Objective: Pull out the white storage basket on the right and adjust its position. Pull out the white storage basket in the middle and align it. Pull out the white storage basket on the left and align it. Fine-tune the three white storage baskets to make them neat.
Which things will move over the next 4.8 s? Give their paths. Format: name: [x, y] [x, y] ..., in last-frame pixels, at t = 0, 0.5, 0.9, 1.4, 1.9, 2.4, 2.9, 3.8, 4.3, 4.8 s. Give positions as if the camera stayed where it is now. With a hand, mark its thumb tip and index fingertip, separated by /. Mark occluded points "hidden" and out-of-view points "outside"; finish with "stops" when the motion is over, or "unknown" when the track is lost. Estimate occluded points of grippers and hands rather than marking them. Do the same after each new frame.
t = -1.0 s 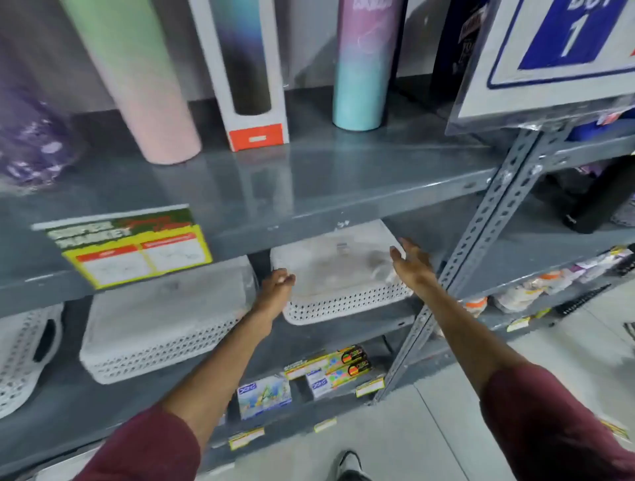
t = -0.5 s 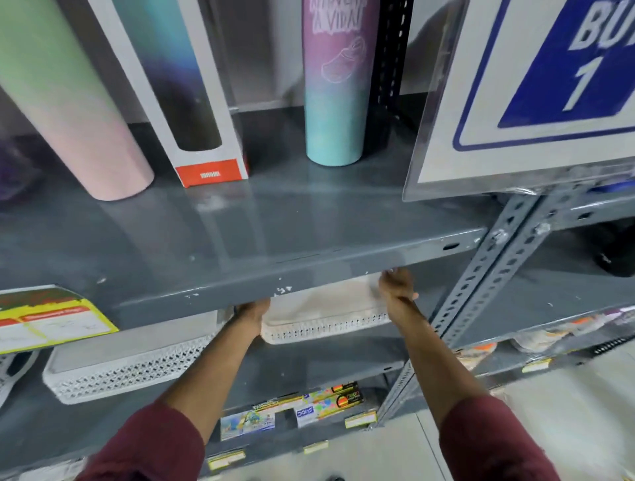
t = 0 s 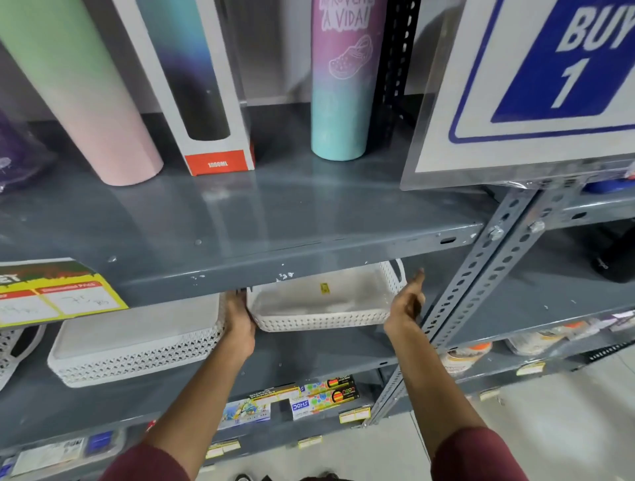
white perforated storage basket: [137, 340] [137, 340] [147, 331] [124, 300] [132, 339] [144, 337] [144, 337] [144, 337] [142, 338] [148, 340]
white perforated storage basket: [14, 352] [14, 352] [14, 352] [14, 352] [14, 352] [8, 347] [12, 341] outside stops
left hand: [239, 282]/[260, 280] [199, 284]/[210, 285] [87, 332]/[85, 336] [18, 329]/[37, 314] outside/[51, 326] outside outside outside [56, 331]/[38, 334] [52, 333]/[60, 323]

